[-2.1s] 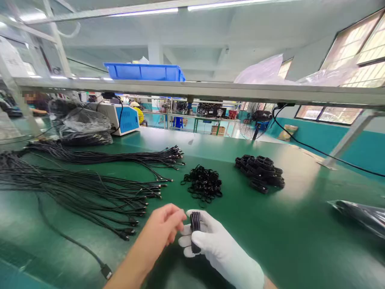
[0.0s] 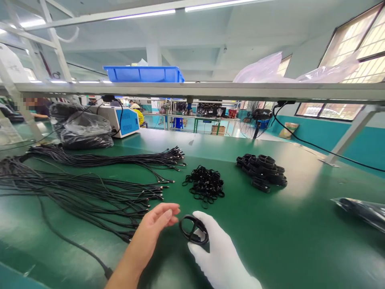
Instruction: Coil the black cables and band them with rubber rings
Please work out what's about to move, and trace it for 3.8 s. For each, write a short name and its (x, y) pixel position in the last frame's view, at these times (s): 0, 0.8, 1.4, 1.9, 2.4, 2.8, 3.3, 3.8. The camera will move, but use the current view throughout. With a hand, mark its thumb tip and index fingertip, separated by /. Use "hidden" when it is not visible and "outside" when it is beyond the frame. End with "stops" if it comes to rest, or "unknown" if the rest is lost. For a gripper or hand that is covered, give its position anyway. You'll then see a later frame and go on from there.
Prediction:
black cable: (194, 230) (253, 185) hidden hidden hidden hidden hidden hidden
black cable: hidden hidden hidden hidden hidden (102, 236) (135, 245) (192, 249)
left hand: (172, 209)/(178, 206) (186, 226)/(187, 229) (175, 250)/(181, 249) (89, 267)/(101, 256) (80, 259)/(82, 263) (96, 238)/(106, 234) (131, 246)/(135, 246) (183, 254)/(196, 255)
right hand: (192, 248)/(192, 218) (256, 185)/(260, 182) (225, 197)/(230, 187) (194, 225)/(197, 212) (192, 225)/(195, 215) (191, 226)/(193, 216) unknown

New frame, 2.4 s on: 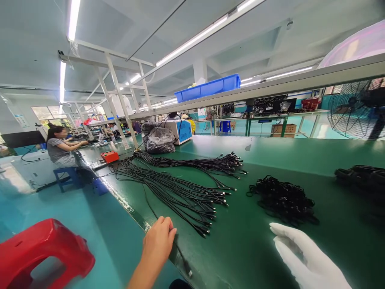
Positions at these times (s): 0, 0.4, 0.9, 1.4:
black cable: hidden (184, 217) (215, 234) (282, 264)
left hand: (174, 229)/(175, 232) (181, 217)/(186, 217) (212, 234)/(215, 235) (273, 264)/(293, 273)

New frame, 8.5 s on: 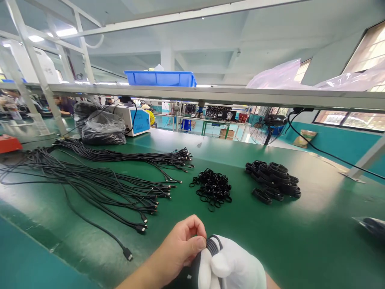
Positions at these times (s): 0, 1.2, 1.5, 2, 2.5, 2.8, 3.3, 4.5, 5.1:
black cable: (214, 250) (222, 270) (225, 277) (205, 269) (201, 255) (204, 251) (200, 254) (200, 249) (203, 247)
right hand: (215, 263)/(197, 277) (215, 282)/(199, 285) unknown

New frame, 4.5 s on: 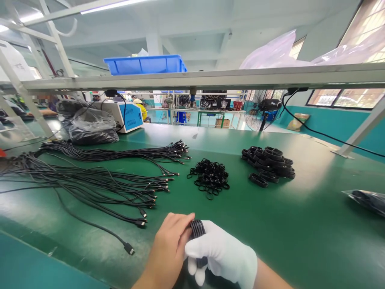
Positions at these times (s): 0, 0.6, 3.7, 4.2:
black cable: (198, 238) (200, 236) (212, 217) (211, 222)
left hand: (188, 226)/(198, 216) (195, 198)/(200, 198) (199, 226)/(199, 230) (191, 209)/(192, 203)
right hand: (188, 251)/(185, 251) (197, 266)/(183, 246) (220, 257)/(199, 215) (212, 240)/(190, 208)

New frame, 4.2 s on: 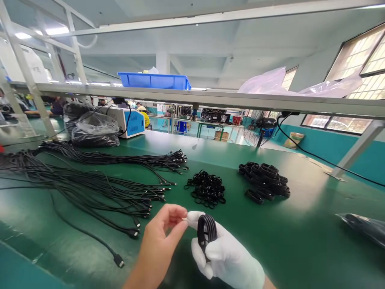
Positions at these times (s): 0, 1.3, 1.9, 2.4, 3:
black cable: (207, 235) (188, 235) (187, 242) (186, 243) (189, 242)
left hand: (188, 220)/(189, 214) (193, 238)/(186, 241) (187, 233)/(183, 242) (175, 233)/(186, 228) (182, 234)/(188, 220)
right hand: (207, 254)/(187, 219) (182, 257)/(181, 236) (185, 254)/(181, 238) (180, 267)/(175, 233) (194, 231)/(172, 244)

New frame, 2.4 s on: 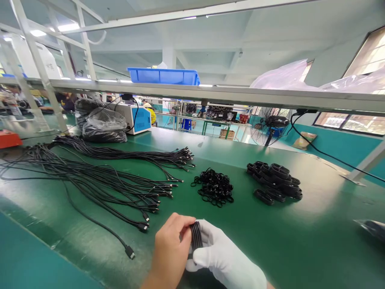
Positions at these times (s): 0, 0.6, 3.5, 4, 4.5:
black cable: hidden hidden (127, 228) (128, 225) (187, 253)
left hand: (184, 228)/(195, 224) (192, 231)/(198, 217) (122, 229)/(127, 230) (126, 224)/(126, 222) (186, 263)/(192, 257)
right hand: (192, 263)/(185, 230) (206, 228)/(183, 239) unknown

